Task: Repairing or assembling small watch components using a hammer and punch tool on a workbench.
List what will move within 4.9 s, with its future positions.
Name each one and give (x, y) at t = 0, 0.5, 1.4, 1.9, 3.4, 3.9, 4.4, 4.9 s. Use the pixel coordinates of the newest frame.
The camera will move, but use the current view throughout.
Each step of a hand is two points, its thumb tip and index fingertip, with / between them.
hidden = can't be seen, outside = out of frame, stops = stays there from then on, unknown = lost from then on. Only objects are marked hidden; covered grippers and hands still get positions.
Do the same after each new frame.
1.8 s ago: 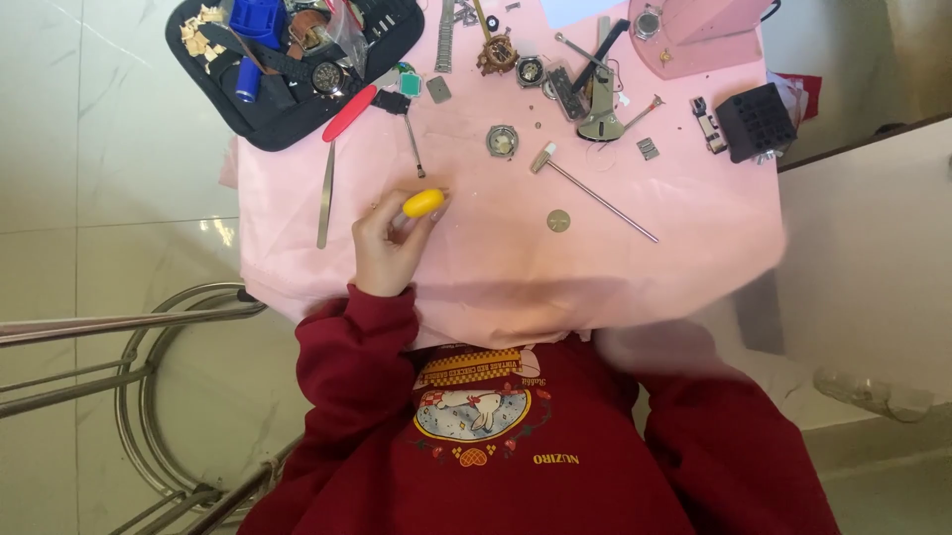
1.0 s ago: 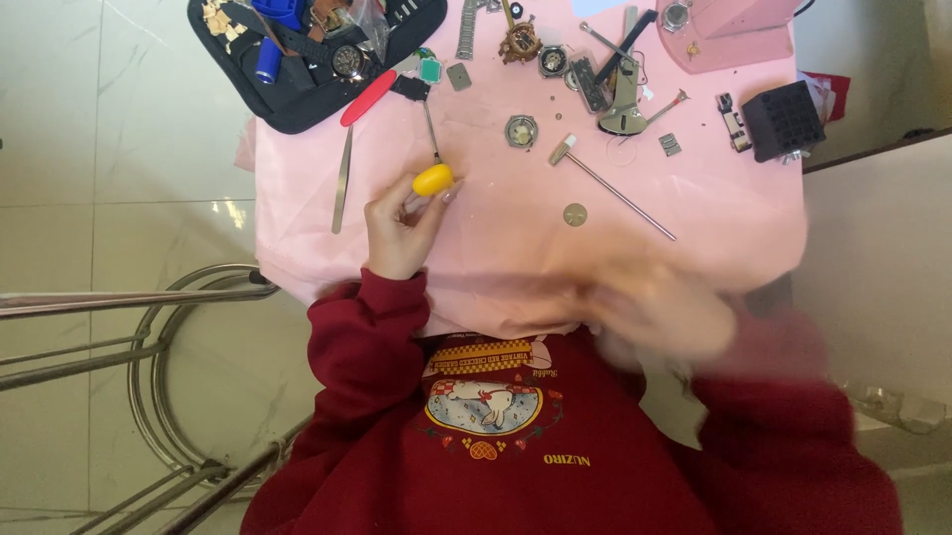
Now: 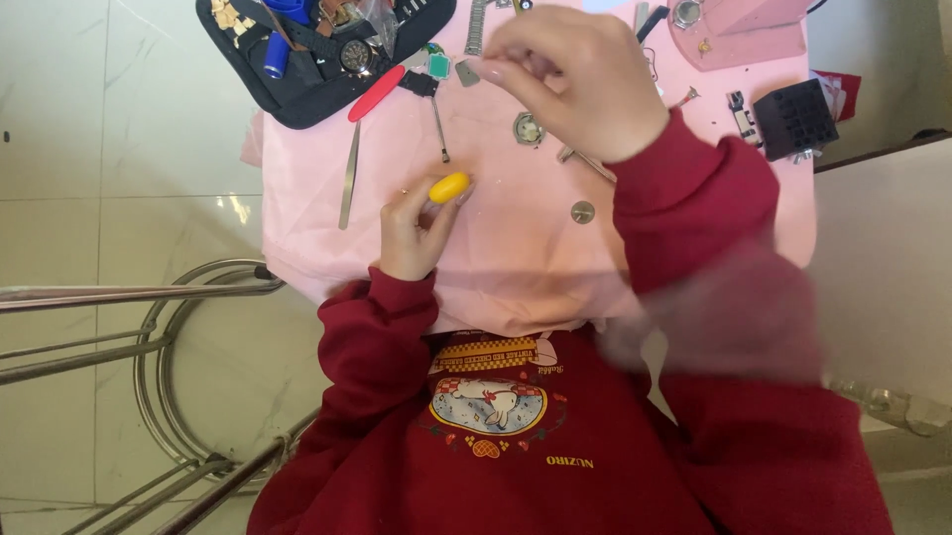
small metal screwdriver: (439, 129) hidden hidden (524, 194) (522, 218) (522, 218) (522, 218) hidden
small metal watch band piece: hidden hidden hidden hidden (509, 176) (485, 180) stops
left hand: (459, 192)/(461, 179) (465, 201)/(473, 182) (470, 197)/(466, 184) (473, 196)/(471, 186) (479, 184)/(470, 171) (476, 184)/(471, 172) stops
right hand: (482, 55)/(494, 64) (472, 124)/(434, 146) (509, 179)/(500, 189) (543, 219)/(513, 217) (517, 160)/(507, 135) (506, 163)/(492, 152) (504, 161)/(493, 150) (486, 165)/(476, 155)

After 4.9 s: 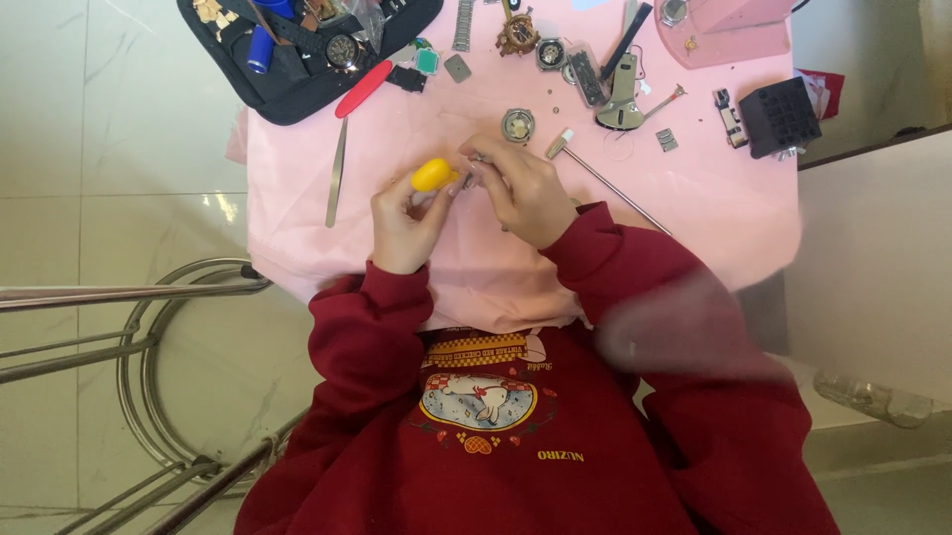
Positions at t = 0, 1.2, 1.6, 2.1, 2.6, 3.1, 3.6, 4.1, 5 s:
yellow-handled tool: (433, 175) (434, 175) (437, 180) (437, 178) (441, 176) (428, 197) (442, 191) (439, 183) (441, 169)
left hand: (456, 183)/(451, 169) (457, 189)/(454, 173) (456, 192)/(456, 177) (459, 192)/(458, 180) (459, 194)/(462, 178) (461, 199)/(464, 172) (462, 197)/(477, 170) (465, 189)/(474, 170) (452, 188)/(469, 152)
right hand: (473, 159)/(462, 149) (466, 174)/(452, 163) (469, 175)/(457, 161) (470, 177)/(456, 168) (471, 178)/(456, 170) (474, 184)/(453, 174) (470, 180)/(456, 163) stops

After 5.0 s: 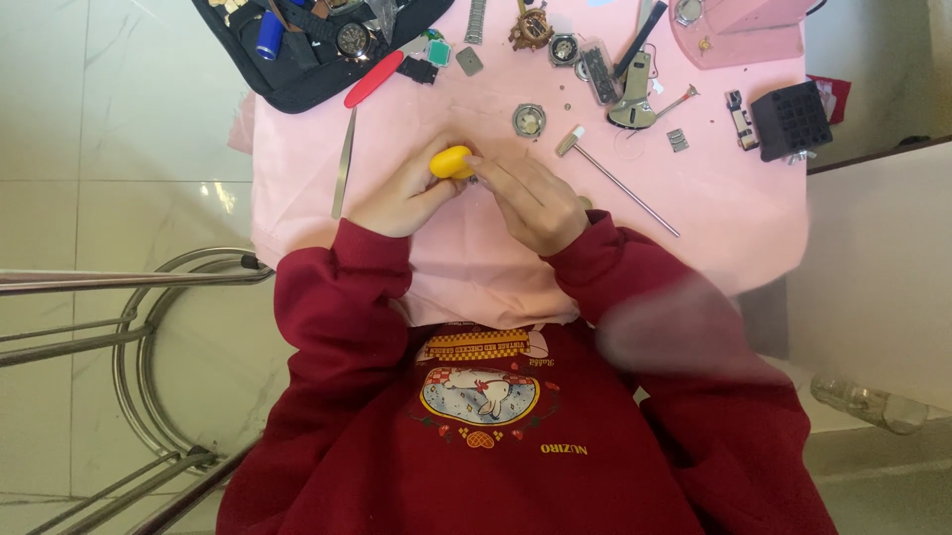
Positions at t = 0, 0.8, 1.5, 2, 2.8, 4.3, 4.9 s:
yellow-handled tool: (452, 162) (453, 164) (434, 186) (441, 177) (456, 153) (439, 167) (434, 170)
left hand: (462, 182)/(481, 146) (461, 180)/(479, 148) (477, 183)/(464, 160) (477, 169)/(469, 165) (487, 120)/(477, 137) (449, 133)/(468, 132) (461, 147)/(469, 146)
right hand: (484, 170)/(465, 159) (470, 175)/(446, 155) (483, 174)/(437, 155) (486, 175)/(463, 141) (499, 174)/(485, 167) (487, 165)/(474, 161) (489, 161)/(477, 159)

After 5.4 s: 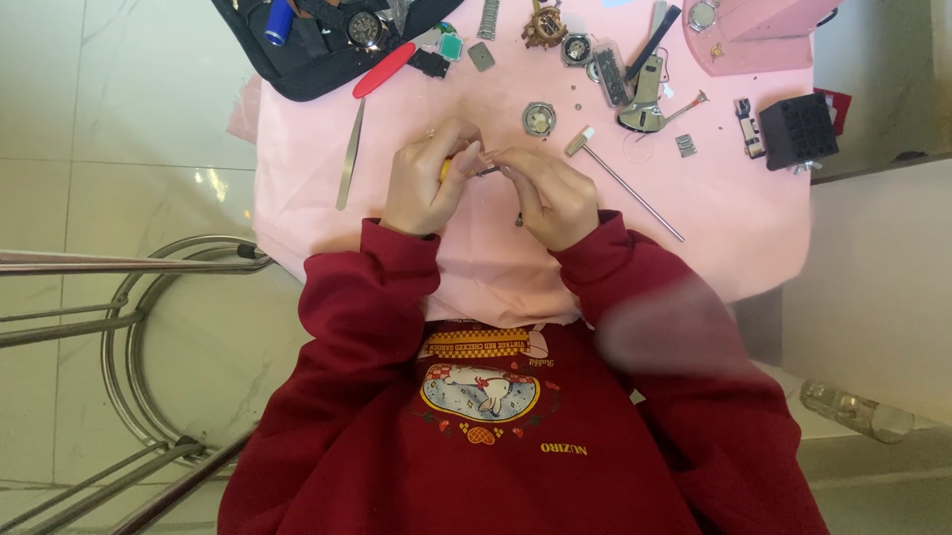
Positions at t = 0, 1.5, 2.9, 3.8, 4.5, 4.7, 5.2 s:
yellow-handled tool: (445, 168) (443, 173) (465, 152) (464, 159) (500, 126) (494, 146) (499, 143)
small metal watch band piece: (486, 169) hidden hidden hidden hidden (501, 161) (503, 157)
left hand: (473, 146)/(483, 147) (469, 135)/(462, 125) (500, 148)/(499, 116) (498, 160)/(499, 125) (539, 126)/(530, 104) (502, 108)/(507, 113) (503, 108)/(509, 125)
right hand: (502, 161)/(490, 157) (491, 173)/(468, 160) (517, 154)/(499, 150) (507, 151)/(494, 141) (523, 158)/(512, 150) (523, 153)/(512, 140) (536, 149)/(531, 139)

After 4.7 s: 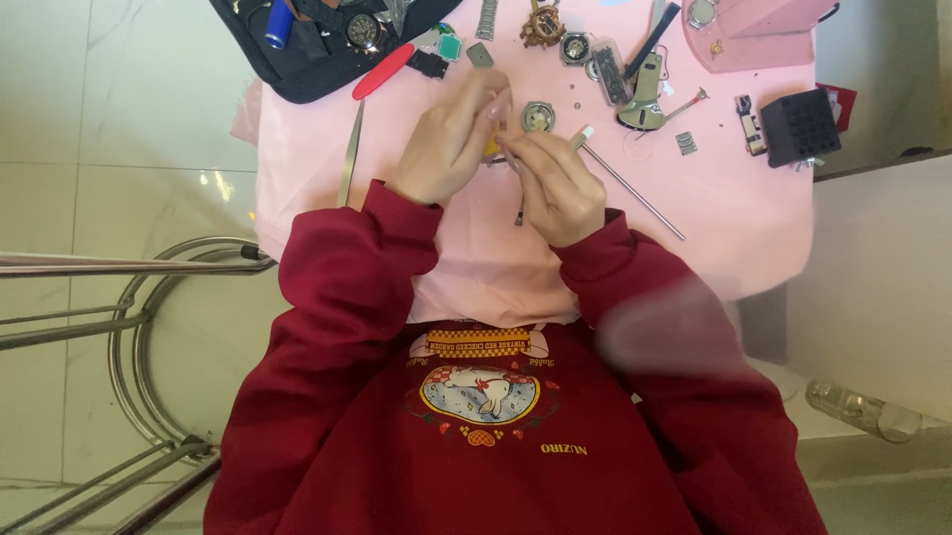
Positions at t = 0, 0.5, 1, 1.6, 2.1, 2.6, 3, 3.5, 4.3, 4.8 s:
left hand: (499, 107)/(504, 112) (499, 107)/(506, 124) (499, 112)/(512, 109) (499, 105)/(520, 107) (513, 132)/(538, 122) (514, 130)/(536, 122) (512, 128)/(535, 122) (509, 122)/(533, 117) (510, 118)/(525, 117) (510, 119)/(526, 120)
right hand: (520, 151)/(509, 139) (533, 148)/(527, 138) (544, 151)/(525, 146) (540, 154)/(519, 148) (537, 156)/(516, 152) (536, 156)/(522, 154) (528, 158)/(519, 156) (528, 160)/(516, 146) stops

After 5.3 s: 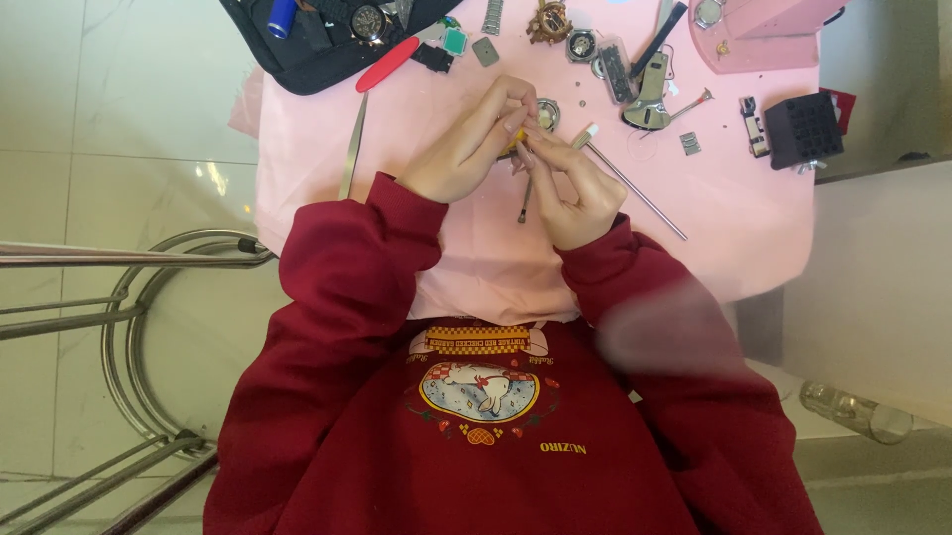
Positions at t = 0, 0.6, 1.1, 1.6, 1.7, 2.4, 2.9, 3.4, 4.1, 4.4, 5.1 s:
small watchmaker's hammer: (620, 177) (620, 177) (620, 177) (620, 177) (620, 177) (620, 177) (620, 177) (621, 177) (623, 156) (630, 130) (655, 89)
left hand: (517, 114)/(534, 117) (522, 115)/(539, 117) (521, 121)/(536, 127) (520, 130)/(538, 136) (519, 137)/(537, 138) (521, 146)/(532, 136) (529, 137)/(527, 142) stops
right hand: (529, 149)/(532, 139) (534, 145)/(532, 138) (537, 144)/(536, 138) (530, 149)/(530, 140) (530, 151)/(530, 140) (557, 156)/(532, 125) (563, 152)/(538, 122) (638, 220)/(660, 193) (666, 190)/(654, 201) (667, 182)/(652, 190) (617, 137)/(612, 131)

